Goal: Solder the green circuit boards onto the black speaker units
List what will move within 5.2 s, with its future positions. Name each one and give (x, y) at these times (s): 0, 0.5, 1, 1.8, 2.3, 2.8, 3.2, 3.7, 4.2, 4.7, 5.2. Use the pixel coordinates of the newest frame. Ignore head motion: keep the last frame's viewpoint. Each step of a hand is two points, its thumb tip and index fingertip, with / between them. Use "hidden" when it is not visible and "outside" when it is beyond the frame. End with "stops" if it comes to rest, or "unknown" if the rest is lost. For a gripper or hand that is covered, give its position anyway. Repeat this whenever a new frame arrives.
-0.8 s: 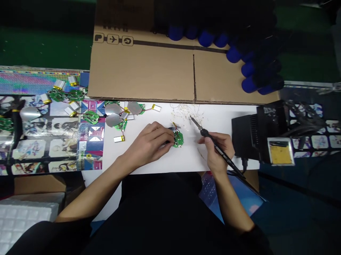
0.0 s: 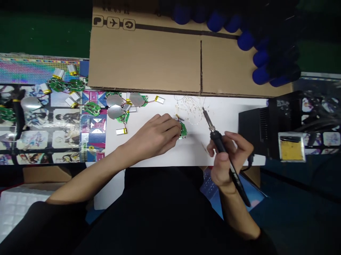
black soldering iron: (223, 152) (216, 170) (216, 173) (241, 144) (235, 66) (232, 11) (224, 48) (190, 148) (203, 123) (221, 127) (215, 125)
round green circuit board with battery: (182, 130) (181, 131) (180, 131) (182, 130) (170, 122) (35, 0) outside stops
black and blue speaker unit: (178, 126) (178, 127) (177, 128) (179, 127) (164, 127) (38, 13) (0, 2) stops
round green circuit board with battery: (137, 99) (137, 99) (137, 99) (137, 99) (137, 99) (137, 99) (137, 99) (130, 100) (164, 110) (189, 124) (185, 117)
black and blue speaker unit: hidden hidden hidden hidden hidden (220, 3) (203, 31) (164, 135) (170, 140) stops
left hand: (179, 135)/(179, 135) (180, 135)/(178, 135) (179, 134)/(178, 135) (178, 135)/(178, 134) (164, 135)/(159, 129) (64, 30)/(52, 24) (81, 51)/(85, 51) (138, 104)/(137, 102) (153, 104)/(153, 106) (188, 127)/(188, 114) (180, 117)/(171, 118)
right hand: (216, 151)/(219, 136) (203, 164)/(206, 159) (201, 164)/(203, 160) (224, 138)/(242, 129) (213, 69)/(218, 59) (219, 24)/(217, 13) (207, 52)/(206, 43) (177, 149)/(173, 146) (176, 124)/(187, 114) (191, 128)/(203, 119) (179, 129)/(200, 116)

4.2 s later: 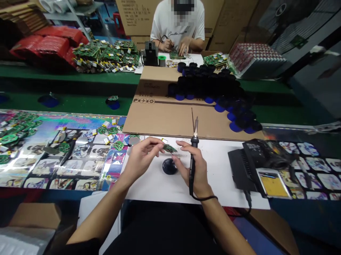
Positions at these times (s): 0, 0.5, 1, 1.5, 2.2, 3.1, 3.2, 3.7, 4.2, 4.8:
black soldering iron: (193, 157) (206, 161) (201, 159) (195, 175) (190, 166) (198, 169) (202, 169) (203, 180) (199, 180) (204, 179)
round green circuit board with battery: (169, 148) (185, 159) (182, 153) (178, 169) (171, 168) stops
left hand: (163, 145)/(163, 145) (184, 160)/(184, 152) (178, 153)/(173, 154) (168, 168)/(170, 167) (170, 168)/(168, 167) (166, 170)/(167, 171) (165, 170)/(167, 172) stops
right hand: (176, 158)/(182, 151) (187, 162)/(193, 155) (178, 162)/(190, 153) (180, 178)/(182, 166) (174, 169)/(180, 161) (188, 169)/(186, 164) (199, 167)/(197, 157) (193, 177)/(195, 174) (188, 179)/(190, 176) (195, 177)/(198, 175)

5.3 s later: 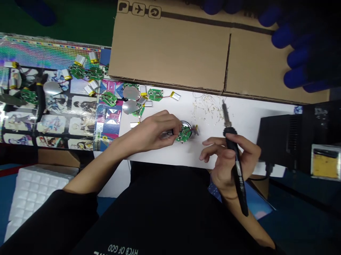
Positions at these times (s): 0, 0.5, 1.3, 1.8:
black soldering iron: (234, 152) (209, 139) (248, 169) (225, 175)
left hand: (175, 135)/(177, 140) (178, 136)/(180, 134) (181, 132)/(178, 134) (181, 132)/(178, 136)
right hand: (224, 149)/(227, 137) (188, 139)/(193, 130) (236, 162)/(242, 153) (210, 164)/(212, 160)

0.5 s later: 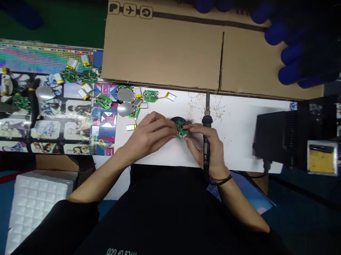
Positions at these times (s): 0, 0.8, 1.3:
black soldering iron: (206, 139) (245, 169) (223, 176)
right hand: (186, 140)/(190, 131) (233, 162)/(239, 153) (208, 164)/(210, 160)

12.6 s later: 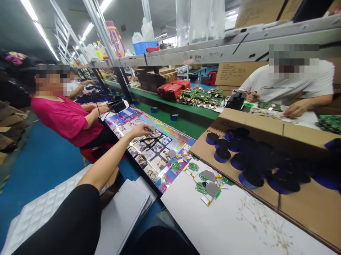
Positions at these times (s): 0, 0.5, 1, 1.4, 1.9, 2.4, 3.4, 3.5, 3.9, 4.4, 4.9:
bunch of green circuit boards with batteries: (181, 159) (185, 157) (194, 171) (203, 181) (205, 182) (202, 179) (220, 189) (223, 191) (235, 194) stops
left hand: (154, 133)/(153, 131) (182, 160)/(182, 157) (195, 174)/(197, 163) (211, 187)/(215, 175) (228, 213)/(243, 198) (241, 227)/(255, 212) (226, 204)/(230, 195) (228, 201)/(229, 193) outside/(282, 236) (259, 229)/(269, 220) (268, 228)/(266, 218)

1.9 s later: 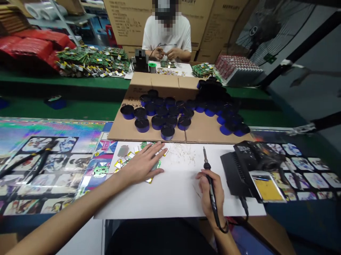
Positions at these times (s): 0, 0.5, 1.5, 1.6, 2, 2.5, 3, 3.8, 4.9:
black soldering iron: (210, 186) (211, 188) (215, 189) (220, 189) (221, 187) (218, 187) (220, 202) (219, 198) (227, 205)
bunch of green circuit boards with batteries: (136, 161) (130, 162) (140, 164) (142, 165) (145, 164) stops
left hand: (162, 170)/(167, 151) (171, 172)/(176, 154) (158, 165)/(160, 154) (159, 162)/(159, 153) (191, 176)/(191, 156) (180, 164)/(184, 153) (185, 158)/(183, 152) (183, 149)/(181, 149) (192, 165)/(195, 160)
right hand: (205, 179)/(204, 173) (203, 180)/(201, 174) (208, 181)/(206, 173) (214, 182)/(215, 172) (214, 179)/(217, 172) (212, 178)/(214, 172) (213, 193)/(216, 187) (211, 191)/(217, 183) (217, 196)/(224, 189)

